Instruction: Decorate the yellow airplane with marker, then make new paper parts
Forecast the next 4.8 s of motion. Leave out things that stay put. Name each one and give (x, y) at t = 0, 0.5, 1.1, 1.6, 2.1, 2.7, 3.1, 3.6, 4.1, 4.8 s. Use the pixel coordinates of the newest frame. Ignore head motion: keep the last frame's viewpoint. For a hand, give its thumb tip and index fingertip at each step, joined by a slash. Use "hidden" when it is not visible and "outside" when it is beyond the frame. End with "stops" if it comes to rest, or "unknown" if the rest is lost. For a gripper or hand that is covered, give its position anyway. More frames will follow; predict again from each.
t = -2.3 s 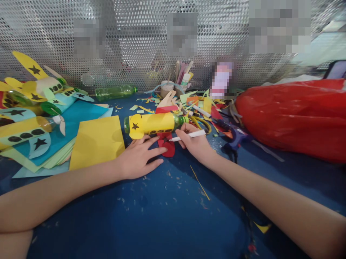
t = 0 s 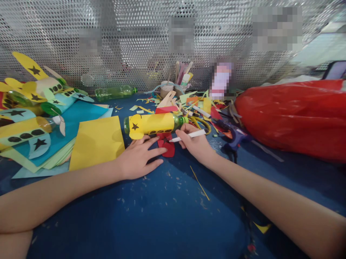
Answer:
white marker with black tip: (187, 136) (188, 136) (187, 135) (186, 136) (186, 136) (187, 136) (186, 136) (186, 136) (189, 134) (205, 131)
right hand: (176, 131)/(183, 137) (177, 131)/(184, 136) (176, 129)/(184, 135) (175, 129)/(182, 135) (173, 129)/(182, 136) (175, 129)/(183, 135) (174, 130)/(182, 136) (174, 130)/(182, 136) (176, 128)/(184, 134) (199, 114)/(193, 127)

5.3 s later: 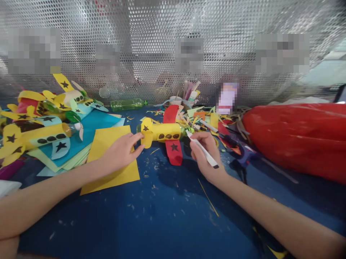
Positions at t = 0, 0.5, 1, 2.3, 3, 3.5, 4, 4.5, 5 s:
white marker with black tip: (203, 150) (194, 152) (169, 146) (166, 144) (166, 148) (166, 145) (167, 144) (170, 146) (165, 145)
left hand: (144, 145)/(144, 137) (147, 142)/(148, 134) (146, 137)/(148, 135) (152, 147)/(144, 124) stops
right hand: (191, 141)/(191, 140) (186, 144)/(180, 142) (160, 139)/(158, 138) (159, 139)/(165, 143) (159, 142)/(165, 146) (159, 140)/(164, 144) (160, 139)/(166, 143) (164, 141)/(169, 145) (157, 141)/(163, 143)

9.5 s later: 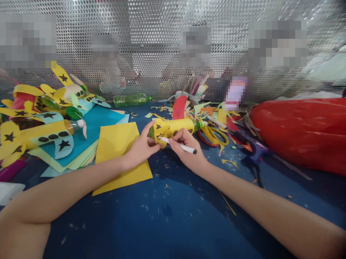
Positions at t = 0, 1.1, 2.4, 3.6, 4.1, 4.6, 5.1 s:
white marker with black tip: (179, 145) (181, 145) (180, 145) (182, 145) (186, 145) (183, 144) (182, 144)
right hand: (168, 140)/(176, 144) (172, 138)/(179, 143) (171, 138)/(179, 143) (173, 138)/(179, 143) (177, 136)/(178, 142) (173, 139)/(178, 142) (173, 139)/(178, 141)

